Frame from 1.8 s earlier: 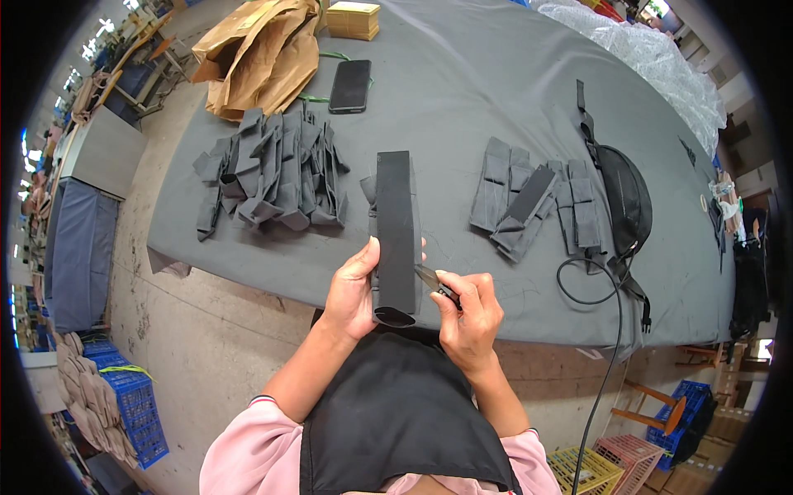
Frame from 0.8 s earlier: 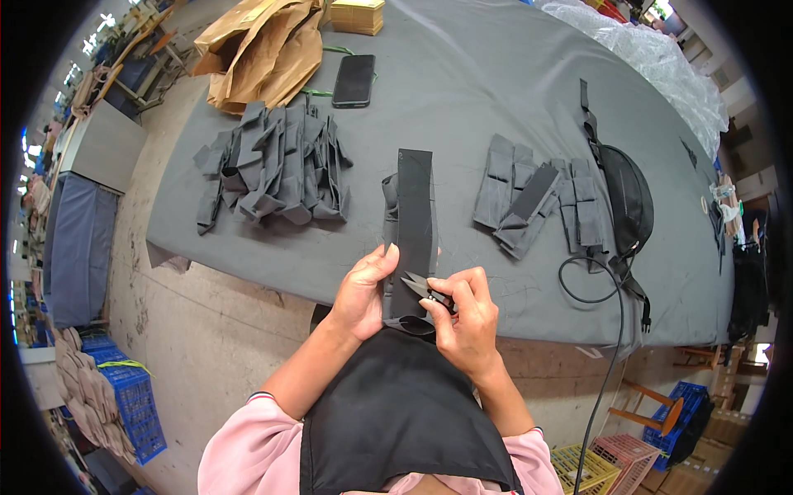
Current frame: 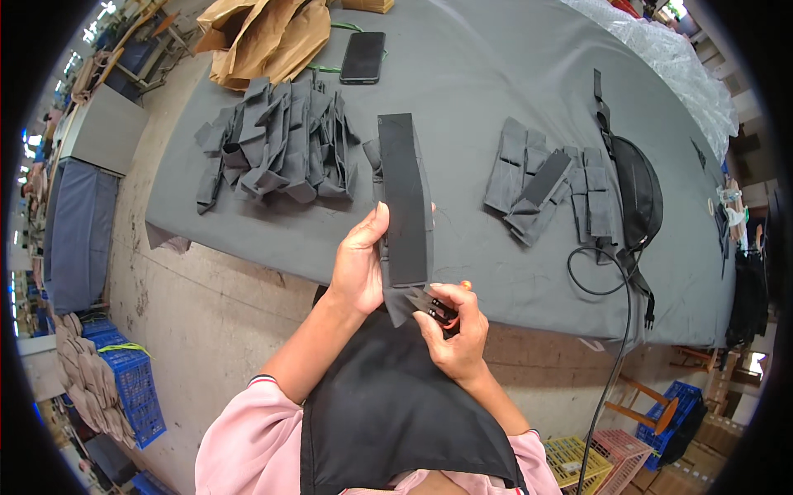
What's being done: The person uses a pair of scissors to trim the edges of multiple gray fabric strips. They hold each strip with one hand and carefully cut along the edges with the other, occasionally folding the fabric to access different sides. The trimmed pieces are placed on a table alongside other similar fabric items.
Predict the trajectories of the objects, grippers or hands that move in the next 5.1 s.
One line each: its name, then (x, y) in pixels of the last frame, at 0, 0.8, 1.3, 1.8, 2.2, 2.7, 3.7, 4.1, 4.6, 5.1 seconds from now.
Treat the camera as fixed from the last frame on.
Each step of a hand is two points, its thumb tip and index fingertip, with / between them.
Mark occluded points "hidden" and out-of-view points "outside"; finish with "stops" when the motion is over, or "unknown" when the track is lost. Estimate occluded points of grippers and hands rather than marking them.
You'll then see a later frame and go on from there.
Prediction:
gray fabric strip with black backing: (404, 213) (409, 223) (416, 230) (422, 254) (413, 248) (407, 256) (423, 256) (414, 268) (419, 276) (421, 278)
thread snips with orange cord: (431, 306) (418, 303) (451, 285) (474, 258) (471, 264) (420, 297) (444, 295) (469, 303) (467, 273) (472, 282)
left hand: (375, 203)/(413, 195) (382, 211)/(417, 207) (389, 230)/(420, 222) (391, 238)/(432, 245) (394, 228)/(418, 241) (417, 250)/(446, 263) (388, 227)/(430, 242) (385, 223)/(437, 245) (399, 231)/(435, 258) (406, 248)/(441, 260)
right hand: (418, 310)/(434, 288) (420, 307)/(427, 295) (448, 286)/(455, 273) (458, 259)/(471, 239) (456, 269)/(469, 249) (417, 305)/(426, 285) (415, 292)/(436, 256) (458, 308)/(474, 280) (465, 282)/(475, 262) (465, 284)/(474, 266)

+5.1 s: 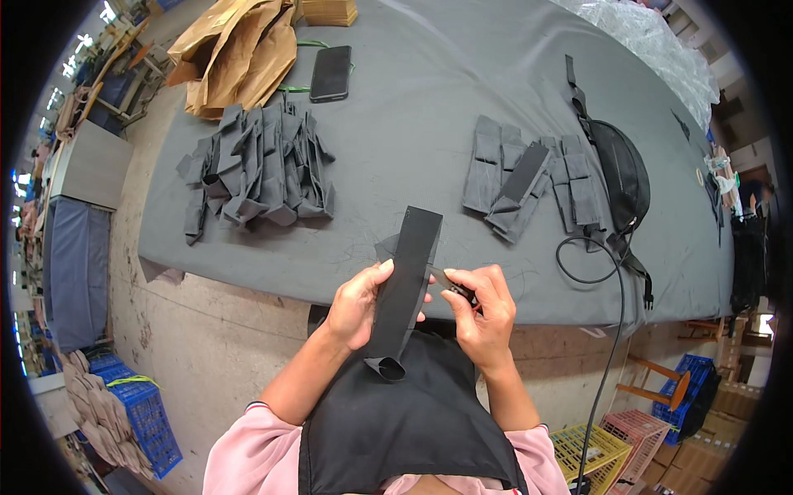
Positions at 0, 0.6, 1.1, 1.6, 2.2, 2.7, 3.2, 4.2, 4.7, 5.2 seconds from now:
gray fabric strip with black backing: (403, 288) (409, 302) (408, 315) (405, 328) (410, 325) (410, 332) (409, 333) (378, 342) (424, 283) (409, 302)
thread snips with orange cord: (454, 287) (460, 273) (473, 273) (467, 275) (472, 278) (476, 290) (475, 290) (463, 316) (476, 262) (473, 278)
left hand: (385, 260)/(421, 269) (397, 275)/(421, 278) (407, 263)/(434, 249) (425, 278)/(440, 270) (428, 277)/(447, 271) (434, 283)/(453, 272) (439, 287)/(453, 277) (423, 305)/(442, 308) (452, 308)/(444, 228) (427, 287)/(426, 277)
right hand: (447, 290)/(453, 272) (442, 282)/(460, 256) (461, 277)/(471, 255) (456, 280)/(465, 255) (466, 280)/(471, 264) (473, 295)/(479, 275) (471, 295)/(478, 277) (468, 316)/(472, 300) (461, 261)/(465, 260) (458, 282)/(471, 263)

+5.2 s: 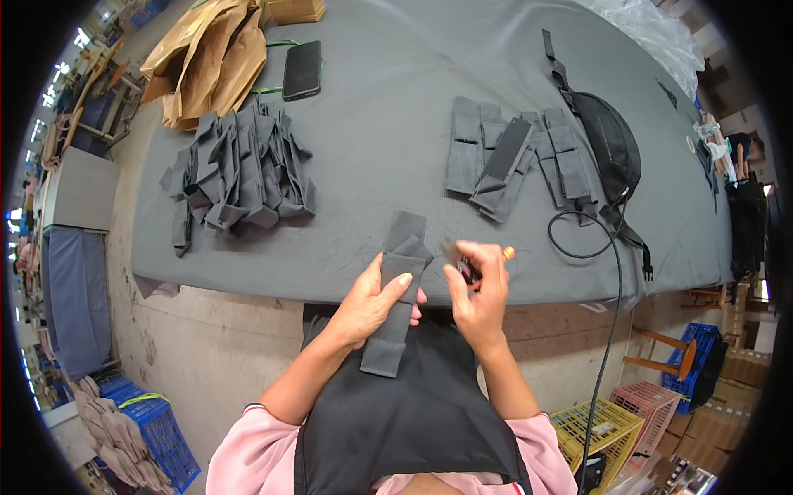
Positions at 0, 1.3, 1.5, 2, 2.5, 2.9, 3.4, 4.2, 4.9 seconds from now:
gray fabric strip with black backing: (398, 292) (410, 302) (410, 299) (411, 303) (411, 306) (413, 311) (414, 313) (418, 300) (413, 300)
thread snips with orange cord: (461, 262) (456, 270) (443, 289) (451, 287) (452, 290) (441, 292) (441, 291) (456, 296) (440, 319)
left hand: (415, 275)/(414, 265) (428, 289)/(424, 266) (426, 289)/(425, 266) (428, 294)/(423, 263) (427, 296)/(424, 269) (429, 305)/(417, 265) (431, 308)/(419, 268) (424, 301)/(415, 251) (425, 301)/(417, 285)
right hand: (446, 268)/(458, 247) (446, 279)/(450, 262) (443, 293)/(447, 277) (448, 290)/(453, 278) (450, 293)/(453, 278) (444, 298)/(447, 282) (441, 298)/(444, 282) (448, 298)/(458, 281) (439, 316)/(429, 296)

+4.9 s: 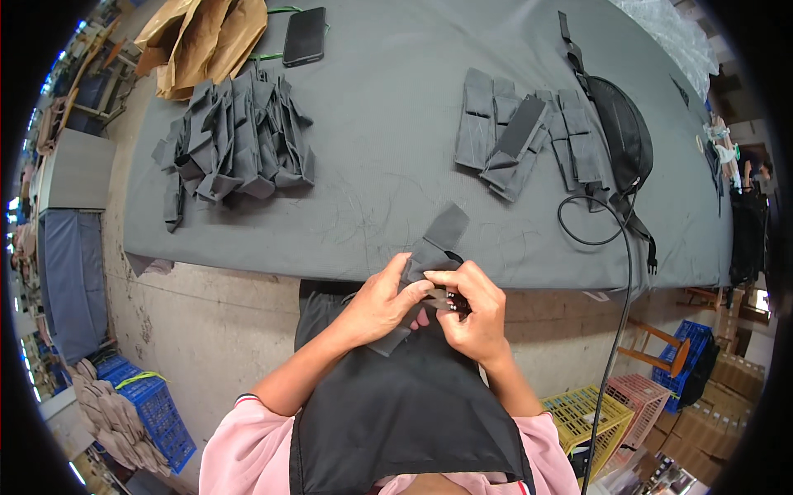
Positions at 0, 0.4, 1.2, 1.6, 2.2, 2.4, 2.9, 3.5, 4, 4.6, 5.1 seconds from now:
gray fabric strip with black backing: (416, 280) (408, 285) (411, 274) (402, 266) (404, 263) (404, 263) (395, 253) (399, 249) (403, 254) (404, 259) (408, 252)
thread snips with orange cord: (446, 301) (438, 277) (425, 282) (432, 284) (425, 279) (423, 274) (429, 272) (425, 297) (459, 255) (452, 254) (451, 258)
left hand: (430, 281)/(421, 263) (415, 286)/(416, 282) (416, 283)/(415, 263) (412, 279)/(407, 254) (400, 277)/(393, 240) (400, 275)/(393, 238) (399, 260)/(395, 241) (394, 248)/(403, 229) (392, 265)/(408, 247) (393, 268)/(409, 253) (394, 269)/(406, 236)
right hand: (445, 298)/(435, 276) (433, 285)/(440, 269) (432, 291)/(438, 277) (434, 288)/(441, 276) (429, 289)/(435, 276) (426, 282)/(432, 268) (424, 275)/(430, 265) (424, 304)/(421, 291) (456, 265)/(468, 245) (456, 264)/(462, 246) (450, 267)/(459, 245)

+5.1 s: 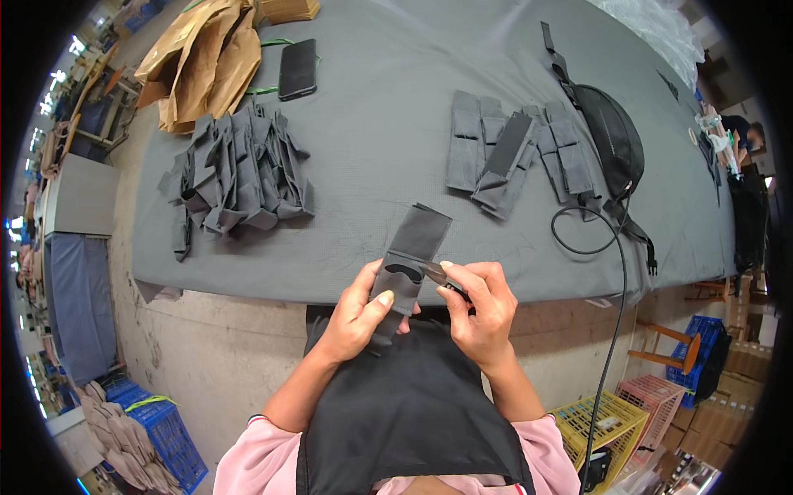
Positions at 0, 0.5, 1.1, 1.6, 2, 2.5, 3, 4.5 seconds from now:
gray fabric strip with black backing: (403, 276) (415, 277) (422, 284) (422, 285) (424, 286) (427, 290) (378, 240) (373, 246)
thread snips with orange cord: (442, 280) (427, 272) (431, 276) (431, 277) (434, 277) (443, 279) (422, 308) (410, 349)
left hand: (390, 293)/(400, 262) (402, 302)/(406, 265) (413, 307)/(415, 268) (414, 309)/(412, 269) (416, 311)/(416, 272) (419, 311)/(415, 270) (368, 224)/(386, 224) (358, 215)/(380, 208)
right hand: (442, 288)/(448, 267) (443, 287)/(439, 262) (451, 291)/(441, 264) (455, 292)/(441, 265) (458, 288)/(444, 265) (453, 285)/(449, 266) (424, 318)/(424, 300) (412, 337)/(403, 330)

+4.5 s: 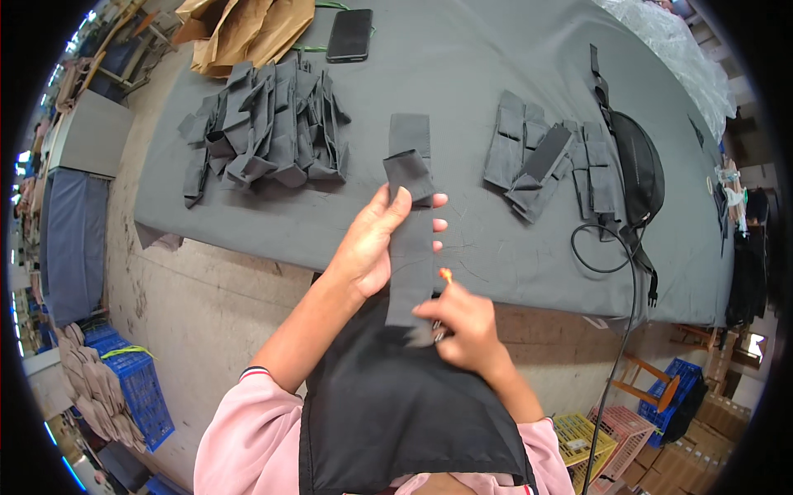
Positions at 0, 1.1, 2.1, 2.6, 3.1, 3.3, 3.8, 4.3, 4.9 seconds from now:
gray fabric strip with black backing: (410, 220) (414, 210) (418, 210) (427, 210) (431, 216) (444, 236) (454, 267) (436, 294) (423, 292)
thread snips with orange cord: (428, 333) (473, 267) (443, 277) (431, 282) (460, 291) (487, 284) (526, 246) (469, 225) (468, 291)
left hand: (403, 186)/(422, 185) (413, 193)/(421, 189) (418, 196)/(426, 190) (423, 198)/(433, 192) (412, 195)/(441, 200) (431, 270)/(429, 208) (449, 292)/(439, 253) (457, 316)/(445, 281) (441, 294)/(436, 266)
right hand: (431, 321)/(425, 311) (459, 280)/(475, 253) (450, 289)/(451, 270) (437, 291)/(443, 277) (449, 289)/(460, 271) (461, 275)/(475, 253) (514, 236)/(511, 239) (456, 228)/(452, 230) (465, 303)/(477, 281)

